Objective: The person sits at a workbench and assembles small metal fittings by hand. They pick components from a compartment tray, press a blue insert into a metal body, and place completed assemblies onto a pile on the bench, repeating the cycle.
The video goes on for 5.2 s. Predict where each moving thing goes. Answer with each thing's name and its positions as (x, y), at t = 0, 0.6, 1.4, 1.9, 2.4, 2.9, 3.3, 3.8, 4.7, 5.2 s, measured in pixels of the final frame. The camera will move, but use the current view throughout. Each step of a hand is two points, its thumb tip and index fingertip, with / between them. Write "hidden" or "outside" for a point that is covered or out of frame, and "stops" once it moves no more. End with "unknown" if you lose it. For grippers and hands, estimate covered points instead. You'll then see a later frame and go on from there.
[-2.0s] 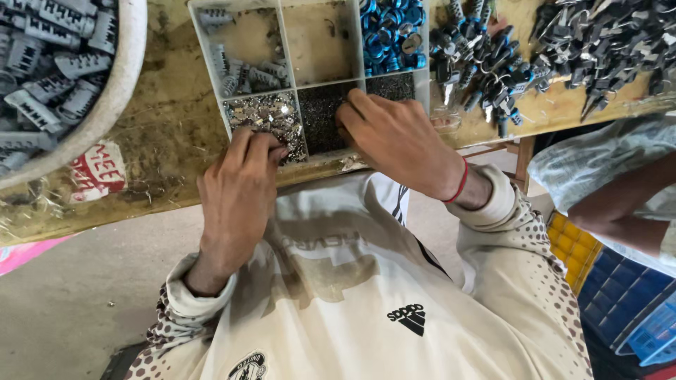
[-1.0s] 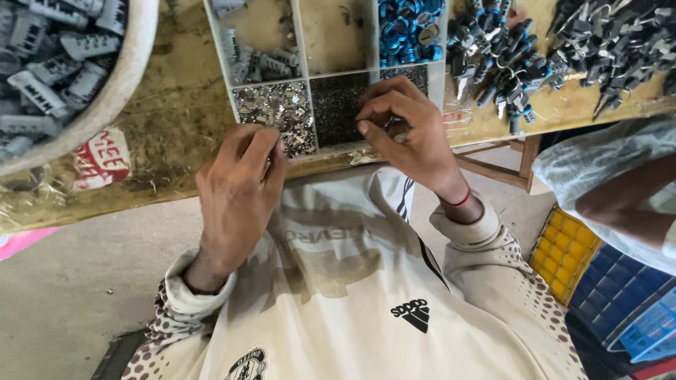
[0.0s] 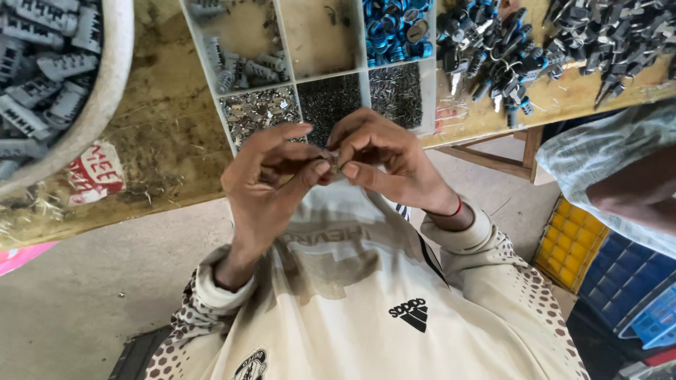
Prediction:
small silver metal plate: (326, 156) (345, 155) (343, 150) (346, 147) (358, 148) (359, 159) (353, 156) (346, 155) (328, 165) (326, 160)
thin metal pin: hidden hidden hidden (405, 105) (365, 151) (368, 159) (363, 154) (358, 154) hidden hidden
left hand: (313, 162)/(311, 144) (336, 164)/(340, 147) (336, 151)/(337, 144) (338, 150)/(338, 143) (351, 153)/(356, 144) (349, 162)/(351, 151) (344, 161)/(345, 151) (338, 161)/(339, 150) (321, 169)/(325, 163) (320, 163)/(320, 158)
right hand: (348, 167)/(343, 161) (354, 159)/(345, 151) (408, 114)/(414, 109) (410, 106)/(412, 96) (372, 152)/(382, 142) (374, 156)/(372, 155) (369, 154)/(368, 152) (365, 157)/(367, 150) (334, 145)/(325, 127) (286, 71)/(273, 54)

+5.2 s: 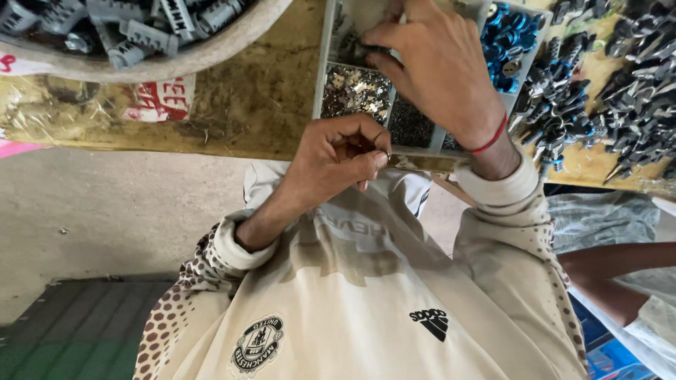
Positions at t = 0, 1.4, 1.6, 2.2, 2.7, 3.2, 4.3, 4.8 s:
small silver metal plate: (388, 155) (403, 154) hidden hidden hidden hidden hidden hidden
grey slotted lock cylinder: (370, 51) (408, 153) (411, 139) (420, 149) (422, 150) (423, 168) (507, 164) (535, 120)
blue metal cap: hidden hidden hidden hidden (534, 73) (427, 170) (514, 168) (541, 124)
black-headed keys on ring: hidden hidden hidden hidden hidden hidden (566, 136) (561, 105)
left hand: (381, 156)/(383, 151) (396, 150)/(389, 149) (405, 155)/(400, 141) (409, 158)/(417, 149) (410, 165)/(424, 155) (418, 180)/(420, 174) (505, 176)/(530, 156) (563, 85)/(592, 77)
right hand: (376, 60)/(374, 40) (430, 153)/(415, 140) (426, 153)/(420, 127) (507, 73)/(519, 70) (536, 79)/(536, 78) (435, 170)/(439, 160) (582, 142)/(586, 138) (570, 107)/(566, 103)

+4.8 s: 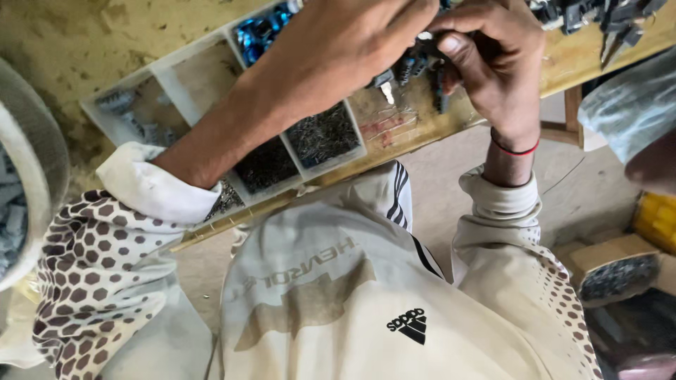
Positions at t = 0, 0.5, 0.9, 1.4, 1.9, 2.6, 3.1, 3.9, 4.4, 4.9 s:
small silver metal plate: hidden hidden hidden hidden hidden hidden hidden (258, 190) (273, 181) (272, 178)
grey slotted lock cylinder: (374, 96) (393, 30) hidden hidden hidden hidden hidden hidden hidden hidden
blue metal cap: (383, 96) (401, 31) hidden hidden hidden hidden hidden hidden hidden hidden
black-headed keys on ring: (433, 38) (427, 28) (432, 53) (444, 52) hidden hidden hidden hidden hidden hidden
left hand: (396, 30)/(410, 7) (389, 42)/(408, 14) (386, 55)/(405, 40) (415, 61)/(454, 30) (358, 45)/(341, 22) (211, 197)/(204, 195) (216, 201)/(205, 197) (255, 194)/(248, 187) (270, 186)/(259, 177) (272, 182)/(260, 172)
right hand: (443, 35)/(439, 31) (426, 43)/(448, 16) (420, 73)/(431, 2) (438, 79)/(436, 59) (562, 9)/(558, 11) (284, 166)/(266, 142) (290, 163)/(278, 146) (300, 149)/(303, 151) (288, 167)/(289, 171) (288, 162)/(288, 167)

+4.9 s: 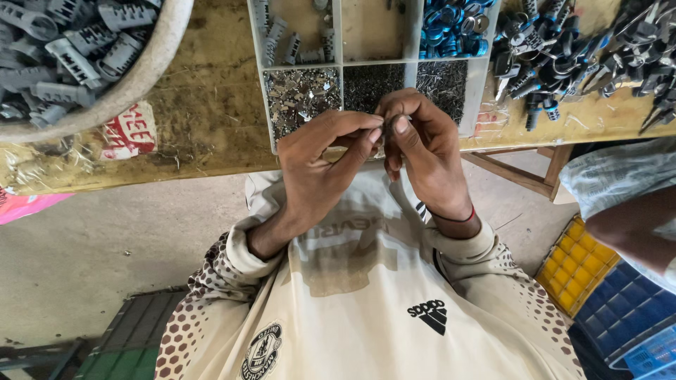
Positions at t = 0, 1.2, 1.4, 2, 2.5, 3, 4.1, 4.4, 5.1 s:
small silver metal plate: (381, 127) (378, 123) (378, 131) (366, 136) (362, 123) (376, 135) (385, 140) stops
thin metal pin: hidden hidden hidden hidden hidden (461, 102) (392, 143) (390, 142) (394, 137)
left hand: (375, 131)/(375, 116) (363, 130)/(369, 117) (366, 135)/(372, 123) (358, 138)/(362, 130) (353, 122)/(357, 117) (367, 135)/(370, 128) (374, 144)/(379, 134) stops
right hand: (402, 116)/(388, 123) (396, 113)/(389, 108) (390, 129)/(383, 120) (380, 129)/(382, 108) (443, 105)/(452, 100) (460, 104)/(463, 101) (392, 144)/(402, 135) (392, 146)/(398, 135) (394, 136)/(405, 129)

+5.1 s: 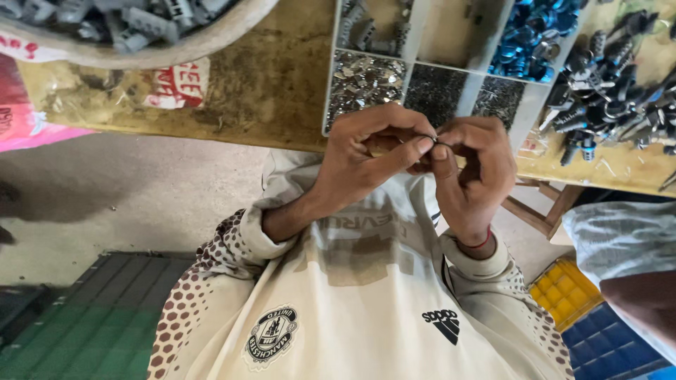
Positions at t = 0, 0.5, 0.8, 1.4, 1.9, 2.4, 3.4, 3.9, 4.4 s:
small silver metal plate: (434, 140) (409, 147) (409, 142) hidden hidden (443, 150) hidden hidden hidden
left hand: (421, 145)/(427, 136) (401, 149)/(405, 146) (397, 143)/(404, 138) (448, 110)/(464, 105) (473, 96)/(468, 91) (441, 154)/(426, 157) (425, 152)/(433, 149) (430, 151)/(435, 150) (427, 156)/(439, 152)
right hand: (440, 142)/(452, 139) (446, 79)/(450, 67) outside (471, 59)/(470, 42) (478, 61)/(471, 41) (460, 144)/(456, 135) (533, 57)/(546, 54) (550, 43)/(558, 43) (542, 52)/(549, 44)

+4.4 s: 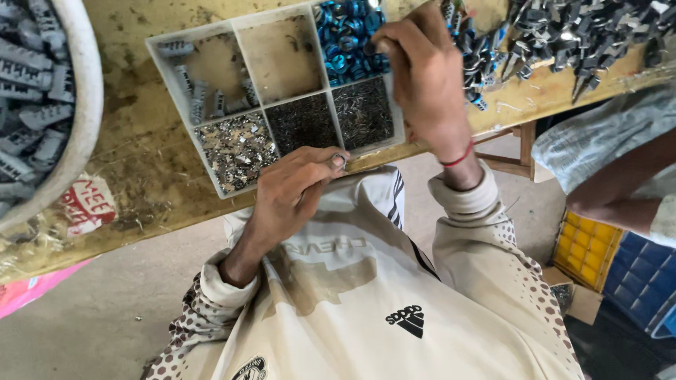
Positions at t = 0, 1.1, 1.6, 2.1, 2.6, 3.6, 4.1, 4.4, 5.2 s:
small silver metal plate: hidden hidden hidden hidden hidden hidden (277, 174) (323, 152) (300, 163)
grey slotted lock cylinder: (339, 161) (373, 190) (455, 92) (453, 53) hidden hidden hidden hidden hidden
blue metal cap: (378, 45) (379, 191) (465, 93) (460, 53) hidden hidden hidden hidden hidden
black-headed keys on ring: hidden hidden (514, 71) (477, 47) (480, 71) hidden hidden hidden hidden
left hand: (332, 172)/(334, 166) (375, 188)/(385, 171) (454, 99)/(474, 77) (442, 60)/(468, 37) (448, 92)/(463, 64) (233, 170)/(223, 164) (275, 174)/(271, 165) (312, 160)/(312, 145) (296, 162)/(295, 155)
right hand: (384, 44)/(383, 37) (383, 185)/(386, 157) (523, 63)/(523, 63) (469, 60)/(488, 38) (478, 86)/(491, 25) (324, 154)/(298, 129) (316, 150)/(318, 141) (335, 142)/(329, 151) (370, 134)/(372, 125)

